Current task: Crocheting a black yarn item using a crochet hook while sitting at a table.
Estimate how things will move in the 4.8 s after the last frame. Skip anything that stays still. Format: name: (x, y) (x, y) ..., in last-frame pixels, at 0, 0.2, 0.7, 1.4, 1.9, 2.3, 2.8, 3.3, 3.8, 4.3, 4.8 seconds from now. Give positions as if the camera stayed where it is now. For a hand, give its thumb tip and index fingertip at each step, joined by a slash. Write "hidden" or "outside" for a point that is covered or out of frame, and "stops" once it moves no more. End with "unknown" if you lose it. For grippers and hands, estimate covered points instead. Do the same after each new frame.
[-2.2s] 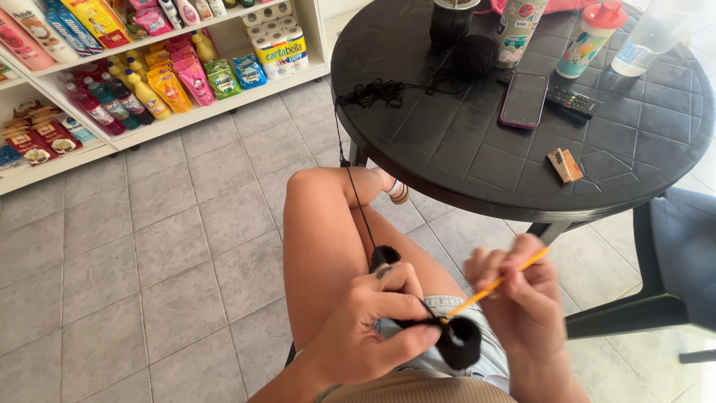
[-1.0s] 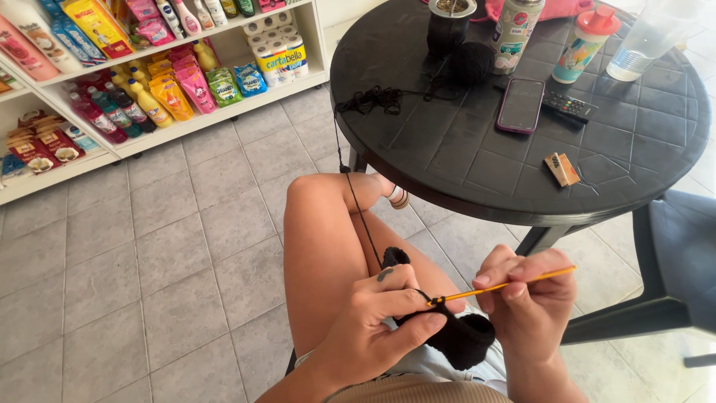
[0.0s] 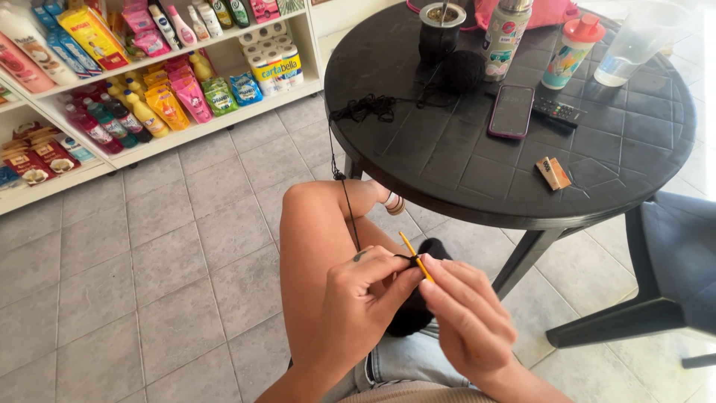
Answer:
orange crochet hook: (428, 276) (432, 283) (468, 268) (500, 244) (521, 228) (484, 251) (483, 289) (467, 305) (465, 250) (502, 249) (524, 323)
black crocheted piece: (416, 297) (411, 297) (421, 304) (447, 291) (463, 283) (430, 291) (439, 325) (423, 320) (421, 324) (431, 337) (427, 343)
left hand: (419, 271)/(420, 275) (411, 275)/(430, 270) (423, 272)/(425, 228) (147, 168)/(145, 167) (248, 254)/(252, 245) (385, 315)/(373, 244) (431, 322)/(424, 299) (441, 309)/(445, 291) (424, 296)/(433, 283) (440, 307)/(452, 291) (440, 306)/(455, 289)
right hand: (432, 298)/(425, 285) (430, 291)/(427, 283) (450, 269)/(460, 275) unknown

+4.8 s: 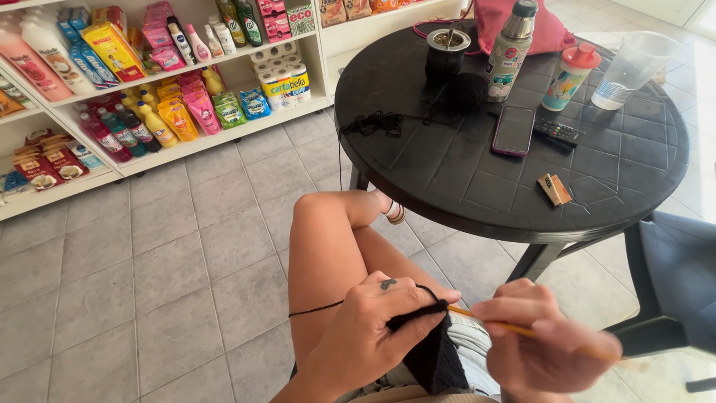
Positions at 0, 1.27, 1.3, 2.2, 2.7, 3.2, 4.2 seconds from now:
orange crochet hook: (520, 330) (493, 297) (498, 297) (511, 297) (498, 294) (535, 317) (505, 323)
black crocheted piece: (430, 349) (433, 355) (433, 355) (429, 343) (426, 345) (428, 355) (447, 345)
left hand: (442, 314)/(456, 299) (444, 312)/(452, 294) (442, 309)/(449, 290) (442, 358)/(470, 339) (439, 356)/(457, 357) (445, 321)/(439, 332) (459, 331)/(472, 313)
right hand: (491, 318)/(535, 324) (487, 305)/(508, 295) (487, 306)/(513, 297) (505, 305)/(521, 294) (495, 300)/(504, 289) (506, 317)/(549, 313) (488, 326)/(515, 330)

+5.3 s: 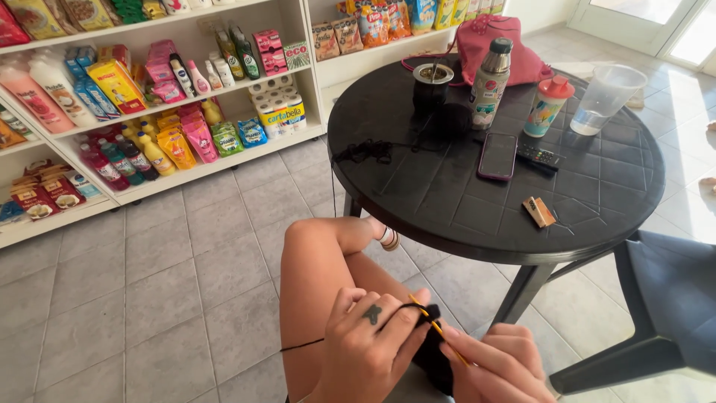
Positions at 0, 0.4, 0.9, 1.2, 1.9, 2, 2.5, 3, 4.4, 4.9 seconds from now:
orange crochet hook: (450, 343) (490, 328) (491, 308) (483, 300) (502, 327) (486, 337) (448, 326) (507, 316) (487, 318) (457, 303)
black crocheted piece: (433, 353) (430, 370) (415, 369) (413, 371) (421, 374) (419, 370) (425, 358) (426, 360) (415, 352) (415, 364)
left hand: (433, 309)/(420, 310) (440, 346)/(455, 317) (431, 375)/(448, 379) (425, 368)/(440, 373) (432, 335)/(426, 335) (431, 331)/(425, 330) (432, 328)/(436, 322) (427, 329)/(432, 343) (426, 386)/(436, 385) (423, 350)/(405, 359)
right hand: (446, 339)/(463, 364) (480, 336)/(508, 332) (482, 318)/(501, 304) (480, 304)/(494, 292) (479, 329)/(511, 326) (473, 335)/(495, 347) (440, 334)/(460, 342) (500, 317)/(523, 314) (484, 324)/(497, 309) (460, 298)/(471, 295)

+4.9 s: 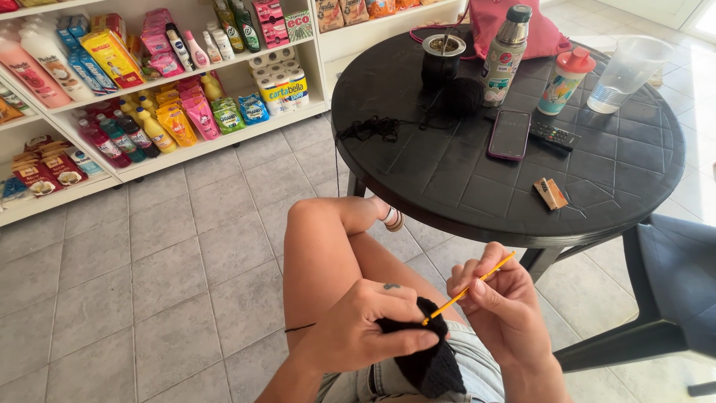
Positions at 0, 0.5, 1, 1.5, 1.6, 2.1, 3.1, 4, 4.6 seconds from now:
orange crochet hook: (470, 288) (514, 323) (441, 317) (468, 303) (482, 305) (525, 300) (482, 294) (469, 282) (527, 323)
black crocheted piece: (425, 349) (428, 343) (417, 326) (441, 329) (440, 329) (436, 337) (440, 328) (417, 357) (430, 354)
left hand: (434, 336)/(414, 343) (438, 314)/(432, 316) (422, 276)/(400, 292) (445, 311)/(454, 291) (444, 313)/(459, 293) (434, 307)/(455, 313) (438, 301)/(449, 270) (429, 340)/(419, 350) (444, 326)/(442, 320)
right hand: (473, 282)/(484, 279) (495, 321)/(526, 323) (437, 320)/(449, 332) (459, 312)/(477, 317) (470, 309)/(491, 313) (513, 300)/(536, 299) (479, 300)/(499, 301) (474, 277)/(480, 274) (512, 321)/(553, 323)

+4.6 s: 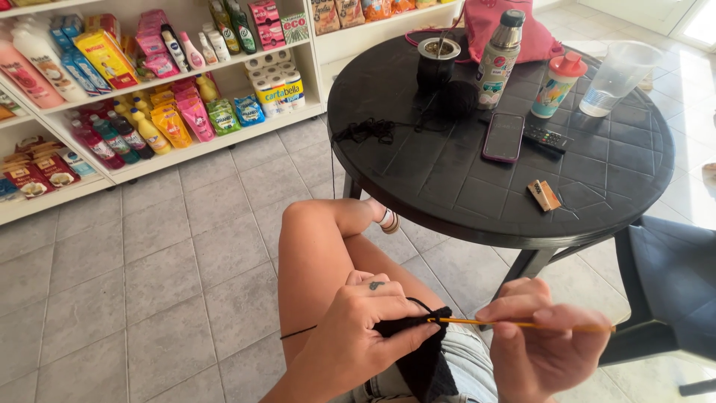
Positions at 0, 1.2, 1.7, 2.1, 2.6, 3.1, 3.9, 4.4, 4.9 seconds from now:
orange crochet hook: (518, 325) (521, 325) (486, 317) (453, 333) (488, 312) (489, 311) (473, 291) (516, 326) (464, 316)
black crocheted piece: (423, 356) (428, 341) (432, 350) (426, 338) (435, 346) (425, 354) (428, 359) (430, 352) (441, 337)
left hand: (437, 328)/(435, 322) (434, 322)/(437, 329) (440, 332)/(434, 332) (430, 300)/(417, 299) (448, 329)/(457, 302) (450, 377)/(428, 383) (444, 352)/(426, 353) (447, 332)/(443, 329) (445, 323)/(453, 307)
right hand: (503, 322)/(544, 324) (506, 321)/(525, 325) (490, 320)/(502, 315) (462, 338)/(467, 352) (486, 318)/(502, 316) (494, 312)/(503, 305) (475, 289)/(485, 283) (501, 325)/(532, 324) (468, 330)/(488, 332)

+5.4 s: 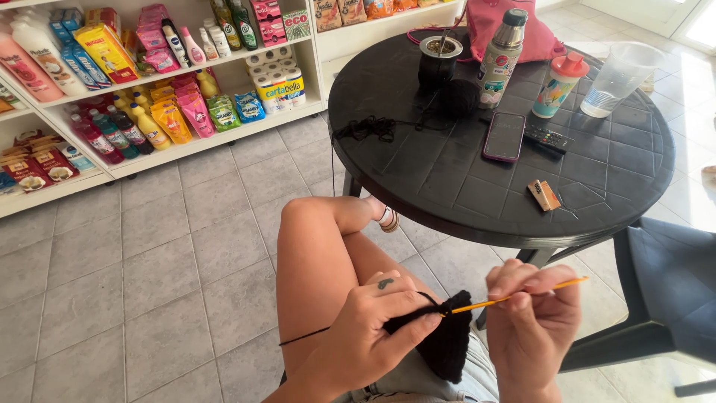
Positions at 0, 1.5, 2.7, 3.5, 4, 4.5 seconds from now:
orange crochet hook: (515, 297) (510, 302) (469, 312) (430, 277) (442, 293) (450, 291)
black crocheted piece: (442, 338) (435, 364) (440, 347) (413, 324) (423, 339) (422, 335)
left hand: (438, 316)/(443, 316) (443, 368)/(426, 373) (394, 333)/(398, 322) (370, 296)/(374, 327) (415, 333)/(434, 315) (408, 316)/(424, 301)
right hand: (518, 298)/(529, 295) (516, 301)/(518, 297) (471, 317)/(472, 309) (434, 276)/(437, 275) (441, 296)/(444, 291) (447, 295)/(451, 290)

